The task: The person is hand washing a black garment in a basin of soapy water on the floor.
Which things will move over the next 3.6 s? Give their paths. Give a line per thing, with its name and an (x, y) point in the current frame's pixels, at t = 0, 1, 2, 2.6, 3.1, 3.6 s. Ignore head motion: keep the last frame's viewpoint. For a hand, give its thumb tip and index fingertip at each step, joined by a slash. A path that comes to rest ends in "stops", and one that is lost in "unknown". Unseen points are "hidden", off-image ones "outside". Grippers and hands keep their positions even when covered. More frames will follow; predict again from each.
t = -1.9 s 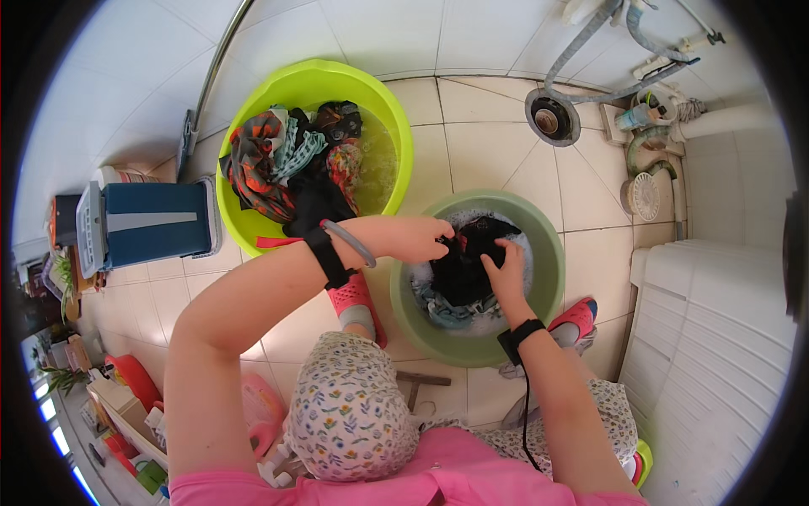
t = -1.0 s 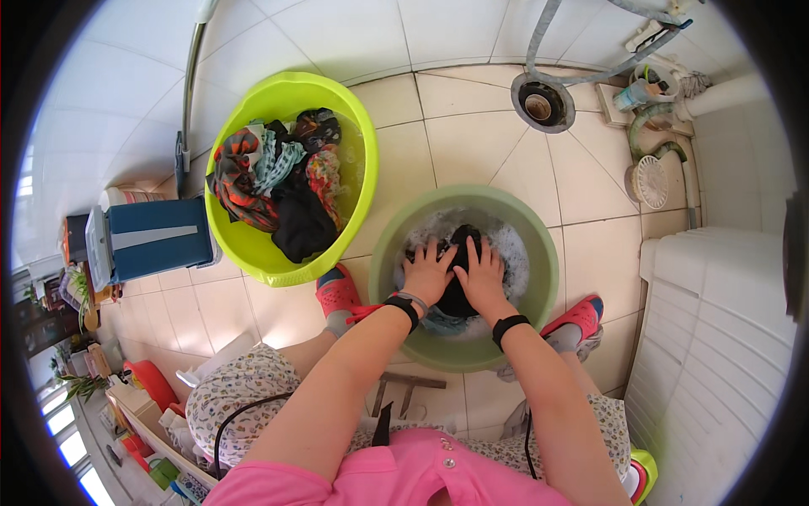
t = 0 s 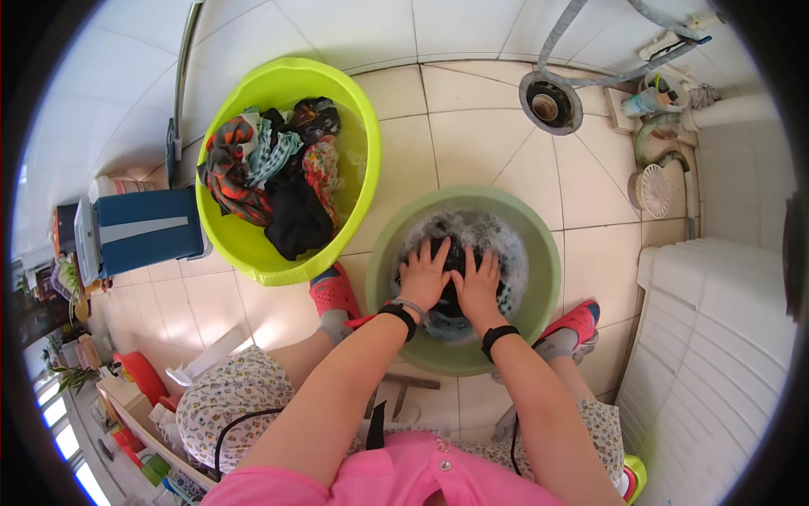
left hand: (446, 273)/(445, 242) (450, 273)/(446, 246) (450, 261)/(445, 239) (455, 263)/(449, 233) (457, 254)/(452, 235) (441, 280)/(431, 270)
right hand: (455, 270)/(469, 247) (461, 270)/(473, 246) (460, 261)/(474, 237) (464, 260)/(479, 242) (463, 251)/(475, 238) (498, 248)/(502, 254)

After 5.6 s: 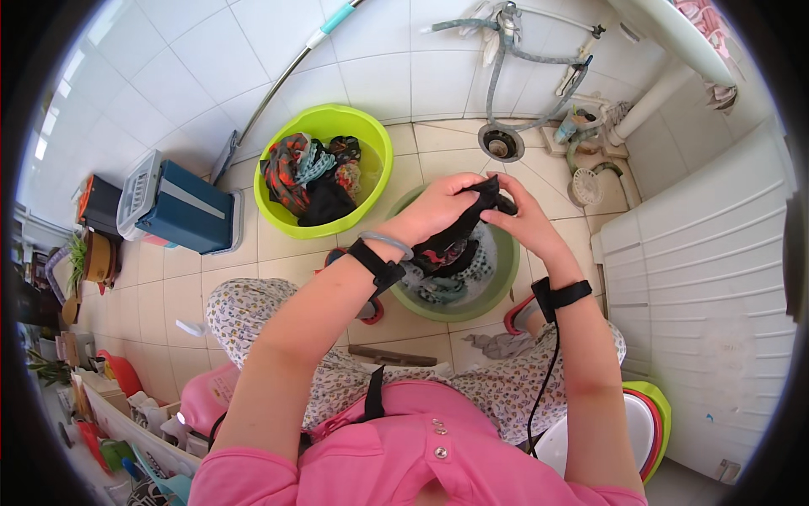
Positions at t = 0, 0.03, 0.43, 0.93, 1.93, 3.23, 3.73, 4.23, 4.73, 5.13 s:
black garment with floral print: (455, 231) (456, 235) (468, 238) (464, 225) (463, 232) (492, 224) (475, 229) (470, 229) (476, 235) (470, 230)
left hand: (476, 195)/(489, 189) (480, 198)/(493, 192) (459, 235)/(464, 217) (431, 225)/(431, 222) (455, 229)/(454, 212) (473, 229)/(474, 223) (491, 189)/(496, 193) (478, 187)/(481, 191) (498, 226)/(495, 199) (481, 195)/(483, 201)
right hand: (488, 211)/(491, 181) (483, 215)/(486, 180) (485, 213)/(491, 210) (536, 170)/(526, 167) (496, 202)/(494, 200) (553, 168)/(545, 169) (525, 176)/(520, 181) (509, 191)/(507, 187) (486, 193)/(478, 188) (476, 211)/(464, 202)

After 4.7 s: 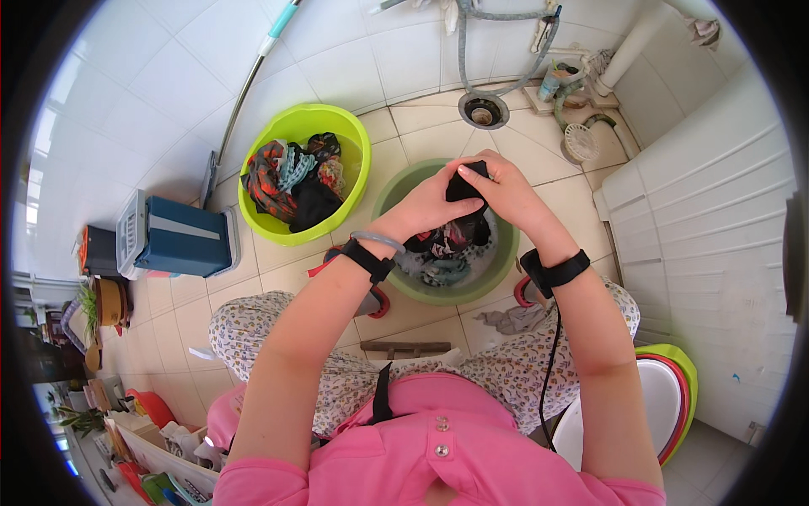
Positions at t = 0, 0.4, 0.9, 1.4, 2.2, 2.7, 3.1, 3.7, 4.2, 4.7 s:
black garment with floral print: (460, 215) (451, 213) (439, 209) (438, 215) (441, 220) (430, 204) (434, 209) (445, 215) (450, 180) (435, 243)
left hand: (482, 203)/(476, 174) (455, 173)/(461, 179) (445, 184)/(441, 160) (454, 164)/(453, 172) (457, 195)/(452, 188) (421, 149)/(420, 152) (415, 162)/(423, 171) (445, 219)/(442, 183) (477, 219)/(469, 208) (413, 230)/(401, 218)
right hand: (462, 170)/(454, 166) (452, 192)/(441, 183) (456, 169)/(450, 166) (444, 196)/(445, 184) (451, 175)/(453, 169) (455, 195)/(459, 186) (471, 152)/(468, 165) (448, 189)/(458, 161) (444, 78)/(451, 74) (455, 205)/(458, 201)

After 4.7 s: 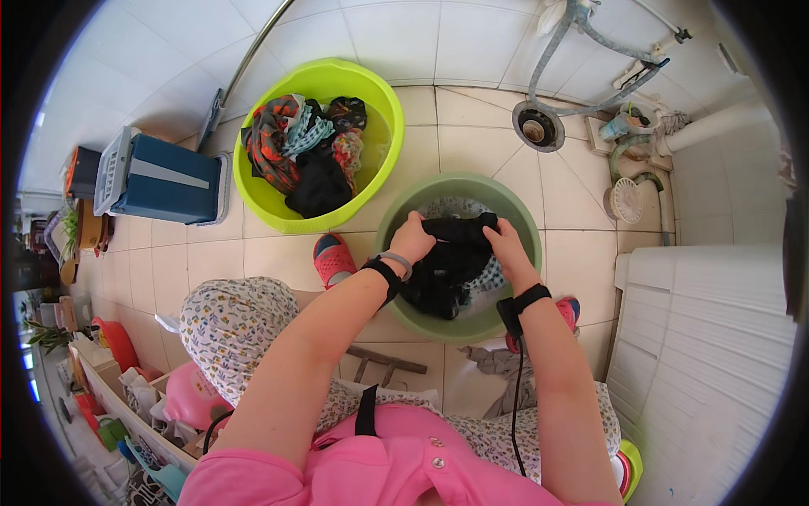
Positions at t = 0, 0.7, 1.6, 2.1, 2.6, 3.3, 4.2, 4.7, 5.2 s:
black garment with floral print: (450, 262) (446, 275) (445, 247) (443, 256) (422, 251) (457, 253) (453, 254) (440, 256) (452, 257)
left hand: (430, 242)/(421, 222) (449, 249)/(445, 226) (436, 215)/(450, 220) (442, 212)/(456, 226) (441, 223)/(451, 234) (440, 213)/(446, 220) (456, 229)/(464, 232) (449, 223)/(457, 232) (434, 214)/(437, 217)
right hand: (484, 229)/(488, 222) (461, 253)/(462, 228) (447, 239)/(451, 228) (445, 243)/(452, 238) (440, 235)/(444, 239) (477, 223)/(479, 218) (464, 215)/(465, 229) (457, 221)/(461, 229) (470, 223)/(475, 215)

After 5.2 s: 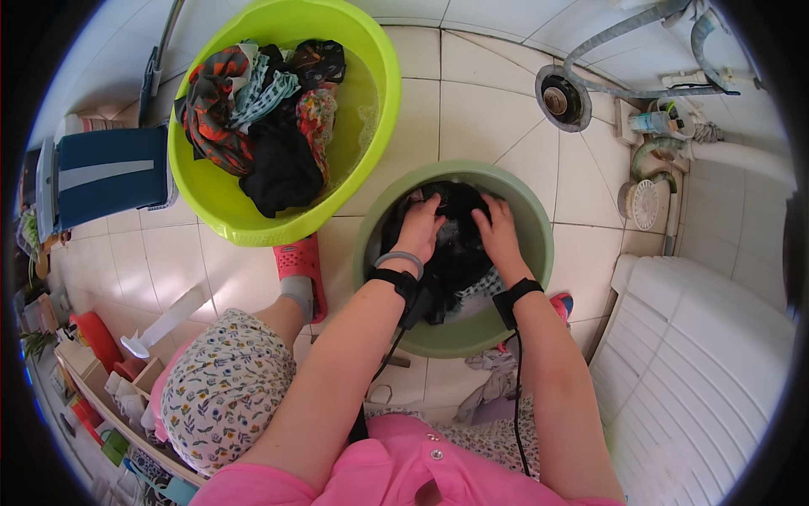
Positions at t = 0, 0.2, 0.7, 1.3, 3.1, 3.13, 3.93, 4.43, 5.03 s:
black garment with floral print: (453, 248) (454, 247) (452, 247) (440, 250) (436, 260) (436, 260) (450, 260) (467, 261) (449, 264)
left hand: (435, 194)/(437, 195) (436, 198)/(436, 196) (455, 211)/(466, 212) (441, 204)/(454, 212) (443, 208)/(459, 218) (445, 211)/(460, 220) (444, 205)/(456, 207) (467, 225)/(476, 231) (447, 216)/(458, 224)
right hand: (478, 210)/(485, 198) (471, 233)/(475, 205) (470, 205)/(475, 208) (441, 222)/(452, 219) (436, 231)/(443, 227) (442, 226)/(448, 225) (455, 227)/(463, 203) (476, 220)/(481, 224) (458, 219)/(461, 228)

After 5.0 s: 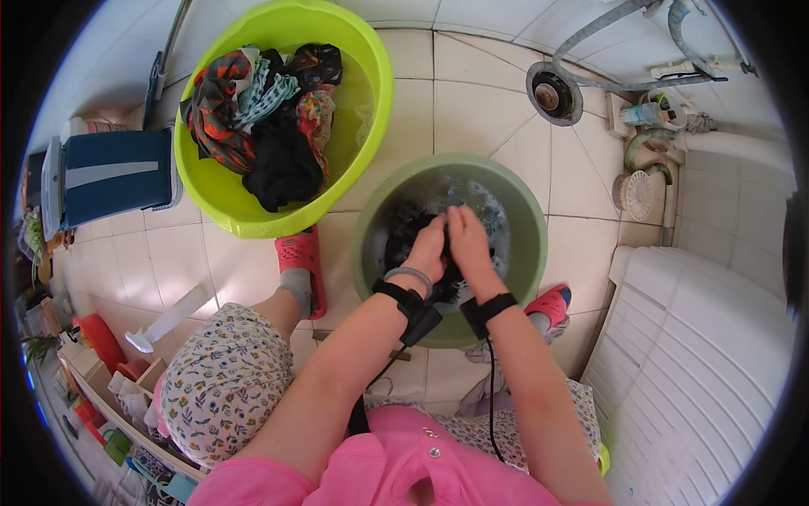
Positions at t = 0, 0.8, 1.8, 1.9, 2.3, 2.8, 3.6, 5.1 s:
black garment with floral print: (442, 257) (449, 249) (445, 241) (439, 239) (450, 238) (449, 239) (444, 233) (453, 244)
left hand: (439, 210)/(451, 218) (439, 209)/(449, 210) (465, 207)/(475, 220) (467, 205)/(475, 220) (448, 201)/(448, 199) (445, 195)/(463, 208) (455, 201)/(466, 216) (444, 201)/(453, 207)
right hand: (449, 212)/(453, 222) (447, 227)/(457, 202) (478, 212)/(479, 214) (483, 209)/(482, 211) (456, 226)/(462, 201) (453, 250)/(467, 241) (460, 220)/(464, 212) (463, 204)/(467, 208)

